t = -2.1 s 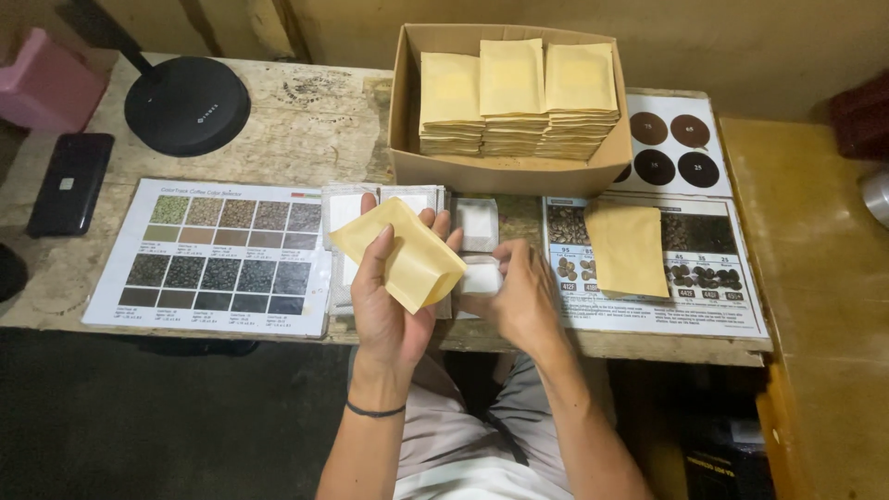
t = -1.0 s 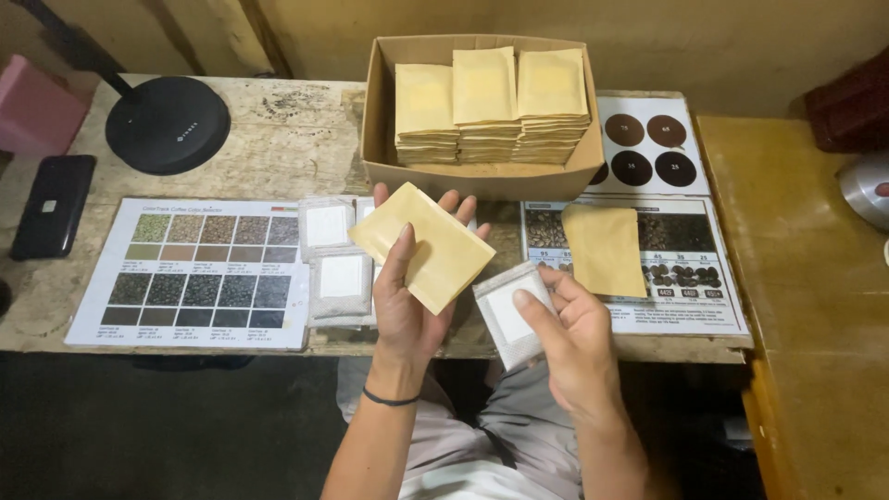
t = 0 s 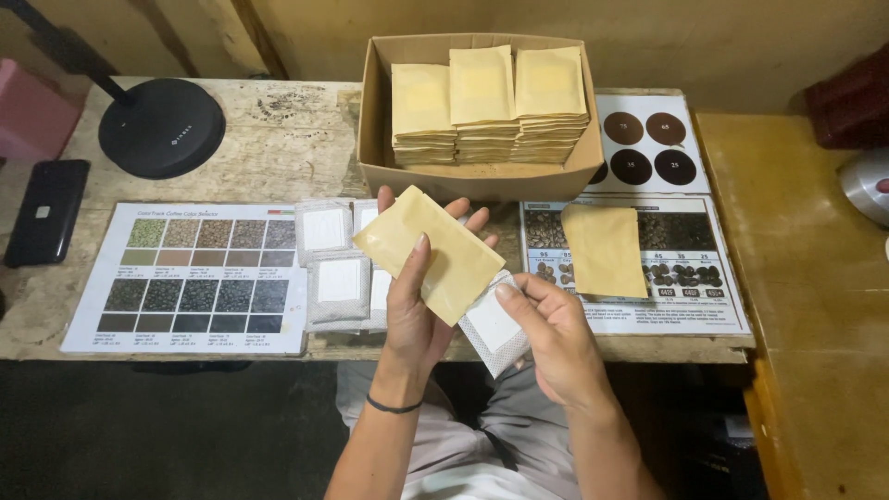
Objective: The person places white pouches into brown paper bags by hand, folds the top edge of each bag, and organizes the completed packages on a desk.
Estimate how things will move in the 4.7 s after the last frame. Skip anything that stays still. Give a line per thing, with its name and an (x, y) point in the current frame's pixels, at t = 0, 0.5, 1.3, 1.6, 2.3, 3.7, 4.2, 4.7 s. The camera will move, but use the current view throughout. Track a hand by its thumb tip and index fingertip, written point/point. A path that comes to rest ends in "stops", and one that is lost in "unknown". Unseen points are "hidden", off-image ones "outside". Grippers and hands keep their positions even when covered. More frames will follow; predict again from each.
brown paper bag: (429, 253) (429, 256) (441, 262) (458, 262) (431, 256) (446, 269) (445, 269) (456, 241)
white pouch: (497, 325) (496, 325) (495, 333) (503, 333) (480, 311) (486, 327) (486, 322) (522, 282)
left hand: (424, 236)/(391, 187) (424, 239)/(406, 191) (439, 250)/(452, 201) (465, 259)/(418, 194) (425, 236)/(480, 235) (418, 243)/(417, 203) (426, 242)/(410, 204) (448, 244)/(414, 219)
right hand: (501, 288)/(485, 294) (503, 283)/(498, 276) (492, 306)/(527, 278) (495, 295)/(530, 269) (507, 304)/(491, 305) (502, 319)/(496, 314) (493, 320)/(497, 308) (519, 280)/(522, 278)

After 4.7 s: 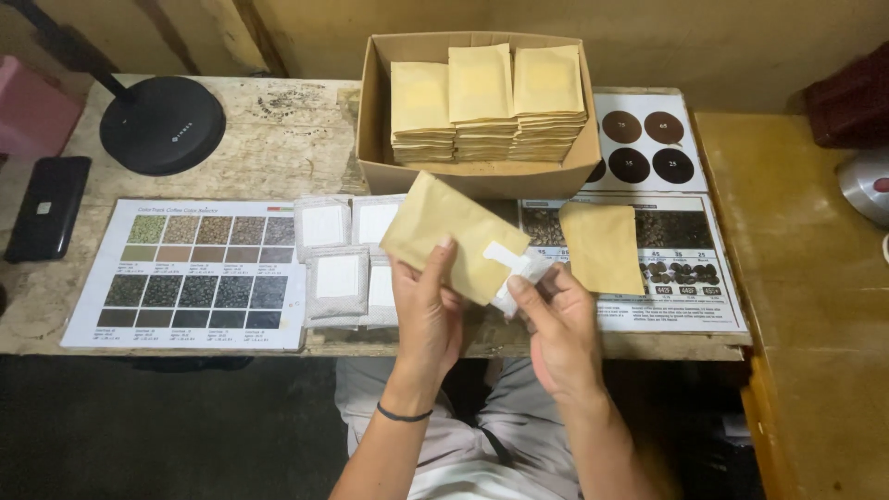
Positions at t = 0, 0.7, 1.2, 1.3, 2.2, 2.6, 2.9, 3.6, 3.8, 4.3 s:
brown paper bag: (453, 237) (431, 243) (442, 248) (450, 250) (447, 253) (442, 256) (446, 256) (447, 250) (448, 248) (495, 258)
white pouch: (518, 278) (500, 298) (504, 302) (509, 303) (475, 308) (472, 307) (466, 307) hidden hidden hidden
left hand: (444, 240)/(411, 216) (389, 244)/(443, 205) (403, 241)/(459, 207) (429, 243)/(468, 213) (437, 238)/(469, 225) (433, 242)/(476, 234) (440, 245)/(476, 230) (453, 249)/(486, 232) (456, 245)/(483, 226) (485, 266)/(507, 270)
right hand: (514, 276)/(518, 273) (506, 284)/(502, 292) (501, 285)/(502, 291) (502, 282)/(506, 282) (496, 302)/(481, 297) (493, 303)/(478, 296) (502, 302)/(478, 294) (516, 298)/(484, 297) (515, 295)/(485, 298) (498, 294)/(498, 299)

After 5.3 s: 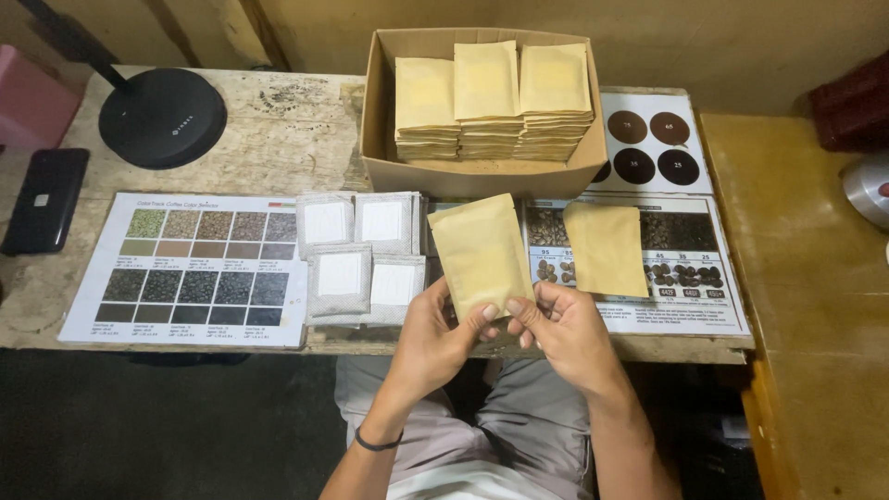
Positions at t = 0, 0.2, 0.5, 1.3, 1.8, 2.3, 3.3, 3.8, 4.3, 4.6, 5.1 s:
brown paper bag: (481, 257) (480, 258) (482, 263) (474, 294) (476, 311) (469, 196) (427, 80) stops
left hand: (503, 304)/(493, 296) (500, 305)/(490, 299) (502, 311)/(490, 305) (488, 324)/(477, 306) (466, 285)/(472, 290) (452, 211)/(442, 198) (407, 111)/(409, 101) (442, 126)/(444, 93) (447, 127)/(442, 96) (443, 120)/(441, 102) (435, 113)/(434, 95)
right hand: (505, 296)/(512, 322) (506, 297)/(511, 323) (503, 305)/(508, 322) (490, 326)/(499, 342) (485, 333)/(488, 339) (487, 214)/(504, 234) (447, 131)/(451, 137) (463, 107)/(448, 71) (469, 121)/(471, 69) (534, 86)/(535, 53) (569, 77)/(562, 54)

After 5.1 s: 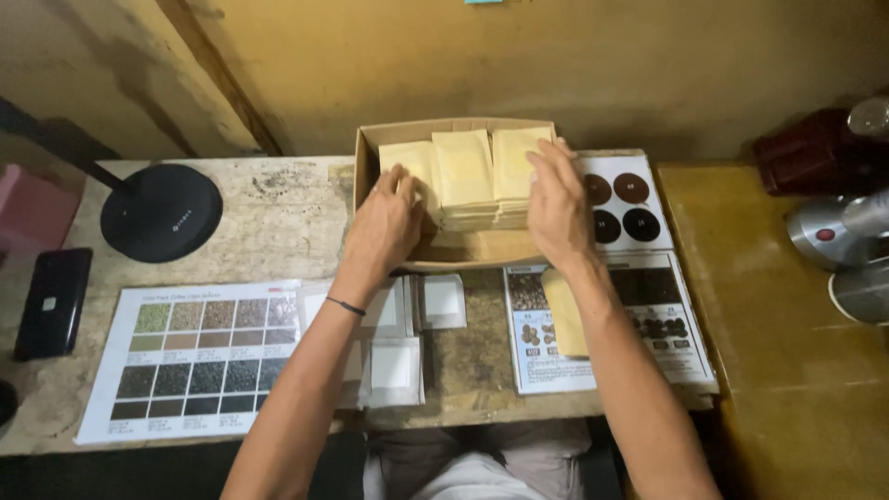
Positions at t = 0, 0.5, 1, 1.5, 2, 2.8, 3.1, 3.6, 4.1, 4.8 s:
brown paper bag: (565, 314) (574, 309) (575, 308) (575, 309) (579, 318) (492, 313) (488, 319) (483, 325) (471, 319) (506, 337)
left hand: (419, 207)/(416, 192) (539, 338)/(546, 320) (560, 363)/(561, 346) (559, 366)/(559, 347) (534, 352)/(510, 312) (529, 354)/(525, 336) (519, 355)/(508, 336) (497, 352)/(492, 344) (499, 352)/(495, 355) (456, 334)/(458, 336)
right hand: (535, 177)/(527, 157) (570, 365)/(571, 323) (584, 364)/(580, 333) (588, 358)/(579, 339) (612, 348)/(601, 339) (526, 337)/(519, 322) (517, 345)/(508, 331) (507, 345)/(497, 333) (511, 347)/(505, 347) (554, 341)/(547, 349)

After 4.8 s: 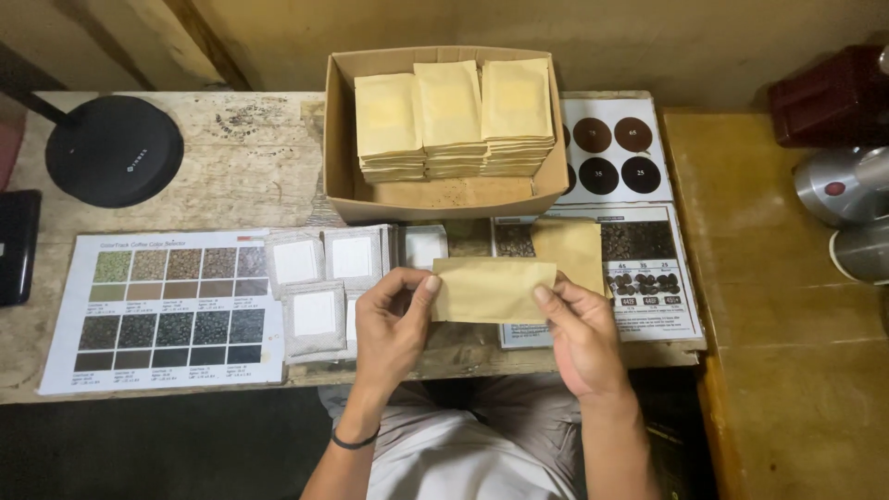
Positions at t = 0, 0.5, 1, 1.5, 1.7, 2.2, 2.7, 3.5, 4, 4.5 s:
brown paper bag: (493, 289) (487, 286) (482, 292) (489, 250) (415, 256) (346, 264) (345, 268) (378, 237) (391, 241) (398, 243)
white pouch: (422, 246) (422, 246) (422, 246) (422, 246) (422, 246) (422, 246) (429, 254) (473, 291) (458, 307) (460, 309)
left hand: (437, 284)/(439, 286) (430, 275)/(438, 281) (425, 270)/(434, 270) (382, 251)/(396, 253) (375, 232)/(422, 232) (328, 236)/(322, 205) (326, 241)/(319, 207) (353, 212)/(344, 176) (372, 215)/(358, 175) (381, 217)/(366, 174)
right hand: (543, 292)/(534, 301) (539, 286)/(535, 280) (533, 287)/(521, 286) (539, 288)/(524, 275) (415, 340)/(416, 288) (449, 253)/(456, 240) (443, 235)/(448, 234) (474, 284)/(475, 258) (460, 285)/(452, 291) (470, 263)/(445, 275)

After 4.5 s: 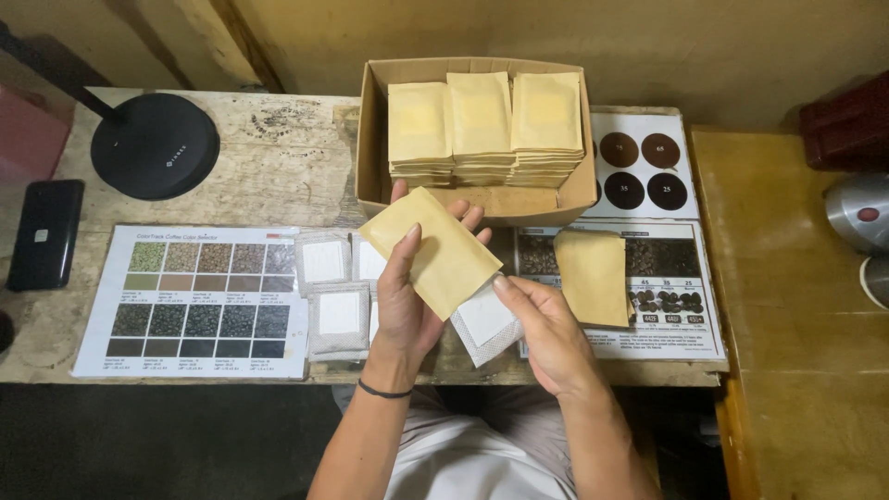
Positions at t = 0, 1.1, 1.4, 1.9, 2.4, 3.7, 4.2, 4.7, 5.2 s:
brown paper bag: (431, 251) (432, 255) (437, 254) (441, 254) (460, 251) (446, 250) (445, 249) (448, 247) (488, 243)
white pouch: (486, 319) (487, 325) (491, 321) (489, 319) (512, 317) (473, 307) (465, 309) hidden hidden
left hand: (417, 226)/(402, 183) (418, 234)/(423, 183) (425, 232)/(412, 184) (431, 238)/(410, 182) (426, 242)/(418, 196) (419, 219)/(432, 190) (423, 218)/(440, 189) (434, 220)/(457, 187) (492, 287)/(489, 279)
right hand: (499, 275)/(473, 285) (483, 296)/(485, 297) (490, 297)/(495, 288) (483, 307)/(499, 275) (495, 290)/(488, 287) (492, 295)/(480, 297) (488, 297)/(472, 294) (507, 296)/(471, 299) (500, 285)/(505, 297)

